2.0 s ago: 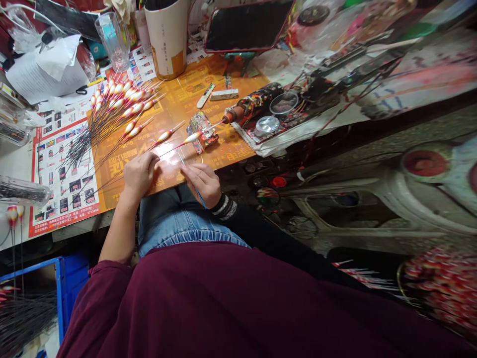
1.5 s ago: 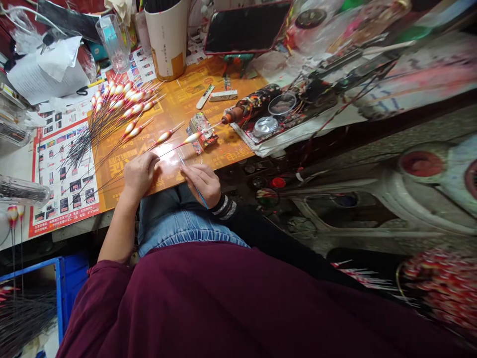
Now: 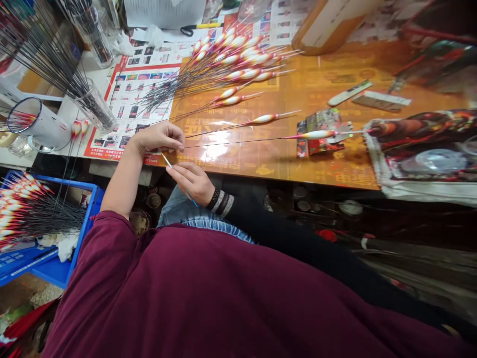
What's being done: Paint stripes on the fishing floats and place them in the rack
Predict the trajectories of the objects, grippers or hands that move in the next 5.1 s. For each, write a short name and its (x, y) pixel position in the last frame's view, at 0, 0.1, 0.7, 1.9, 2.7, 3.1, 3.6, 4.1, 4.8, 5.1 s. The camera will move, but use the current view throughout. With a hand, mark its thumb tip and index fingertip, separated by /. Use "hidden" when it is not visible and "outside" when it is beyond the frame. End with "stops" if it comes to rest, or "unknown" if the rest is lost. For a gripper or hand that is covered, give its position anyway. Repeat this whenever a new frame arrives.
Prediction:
thin blue paintbrush: (177, 177) (177, 177) (177, 176) (196, 184) (213, 190) (211, 196) (209, 195) (210, 196) (244, 200) (286, 203)
red and white fishing float: (312, 135) (311, 135) (312, 135) (317, 131) (242, 117) hidden hidden hidden hidden hidden
left hand: (189, 151)/(181, 151) (188, 151)/(181, 151) (188, 151)/(181, 151) (188, 149)/(183, 150) (200, 115)/(201, 121) outside outside outside (180, 141)/(179, 138) (205, 132)/(201, 132)
right hand: (176, 180)/(165, 170) (176, 180)/(165, 169) (176, 179)/(164, 168) (190, 184)/(180, 175) (202, 186)/(195, 178) (199, 189)/(192, 184) (197, 188)/(190, 184) (199, 189)/(191, 184) (225, 187)/(227, 180) (264, 186)/(276, 174)

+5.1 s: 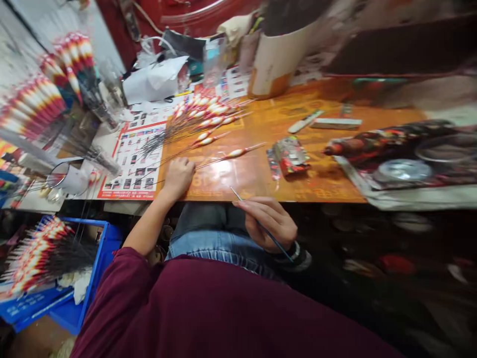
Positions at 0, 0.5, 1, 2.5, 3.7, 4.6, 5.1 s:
thin blue paintbrush: (262, 228) (309, 206) (317, 204) (314, 189) (262, 197) stops
red and white fishing float: (233, 154) (263, 149) (276, 144) (279, 146) (278, 151) stops
left hand: (196, 169)/(193, 168) (204, 162)/(204, 163) (212, 158)/(210, 160) (227, 158)/(223, 161) (228, 161)/(225, 165) stops
right hand: (247, 212)/(242, 203) (289, 198)/(289, 181) (299, 194)/(297, 177) (300, 183)/(301, 167) (253, 191)/(248, 178) stops

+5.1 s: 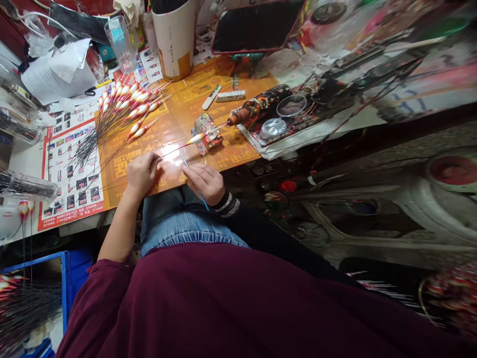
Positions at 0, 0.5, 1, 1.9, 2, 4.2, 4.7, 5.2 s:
thin blue paintbrush: (195, 182) (175, 207) (130, 222) (131, 221) (130, 221) (144, 233) stops
red and white fishing float: (193, 140) (196, 143) (186, 158) (183, 162) (183, 163) hidden hidden hidden
left hand: (159, 158)/(158, 162) (124, 187)/(124, 189) (119, 199)/(120, 197) stops
right hand: (188, 178)/(180, 169) (169, 204)/(158, 200) (129, 224)/(114, 223) (130, 222)/(115, 220) (129, 222)/(114, 221) (139, 228)/(123, 234) stops

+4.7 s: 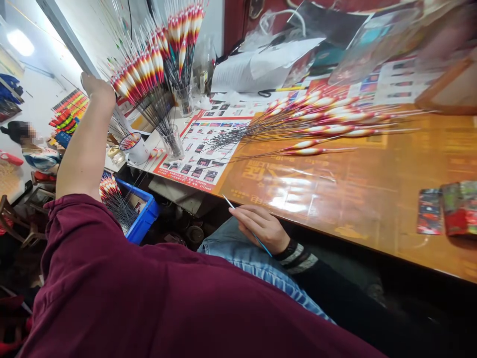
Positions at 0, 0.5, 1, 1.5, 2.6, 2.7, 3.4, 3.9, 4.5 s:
thin blue paintbrush: (248, 226) (253, 228) (288, 231) (375, 253) (390, 247) (385, 246) (254, 215) (231, 202) (231, 202)
red and white fishing float: (306, 151) (306, 151) (315, 142) (328, 140) (476, 174) outside (463, 193) (434, 194) (433, 194)
red and white fishing float: (302, 145) (302, 145) (312, 136) (320, 136) (337, 153) stops
right hand: (239, 220)/(231, 209) (242, 222)/(235, 208) (278, 225)/(270, 210) (351, 238)/(351, 217) (367, 233)/(375, 213) (360, 232)/(369, 212) (248, 217)/(241, 204) (228, 204)/(220, 190) (228, 203)/(220, 188)

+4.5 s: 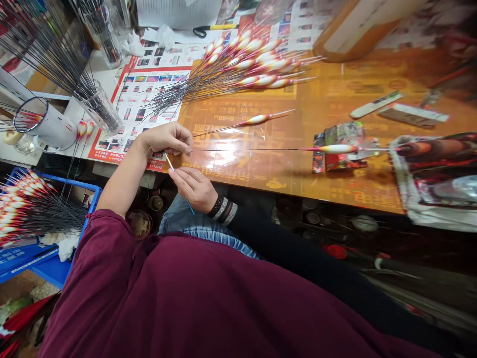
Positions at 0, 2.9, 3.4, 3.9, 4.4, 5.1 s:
thin blue paintbrush: (180, 184) (183, 189) (252, 189) (323, 183) (315, 180) (199, 192)
red and white fishing float: (255, 120) (255, 120) (254, 110) (335, 123) (336, 123) (339, 143)
right hand: (178, 184)/(167, 172) (179, 192)/(167, 185) (243, 183)/(241, 169) (311, 172)/(316, 154) (300, 173)/(309, 155) (194, 194)/(185, 183)

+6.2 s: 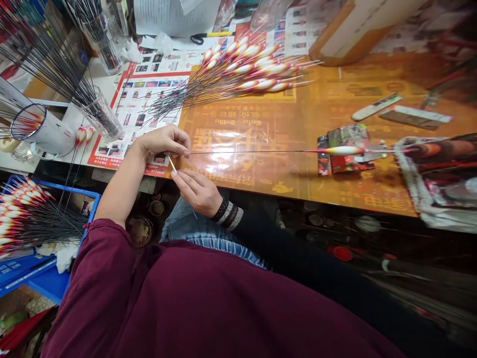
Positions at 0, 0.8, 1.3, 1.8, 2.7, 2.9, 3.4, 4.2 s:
thin blue paintbrush: (183, 187) (184, 188) (298, 191) (395, 174) (279, 205) (266, 211) (242, 219) (233, 216)
red and white fishing float: (338, 151) (340, 151) (346, 148) (320, 159) (229, 207) (220, 213) (194, 216) hidden
left hand: (192, 159)/(186, 156) (191, 157)/(186, 156) (197, 151)/(200, 155) (156, 150)/(160, 154) (91, 188)/(103, 186) (81, 197)/(94, 184) (101, 197)/(113, 198) outside
right hand: (180, 187)/(169, 176) (181, 188)/(171, 176) (286, 183)/(291, 168) (369, 169)/(372, 148) (262, 195)/(261, 194) (249, 196)/(247, 197) (223, 208)/(220, 209) (214, 207)/(209, 206)

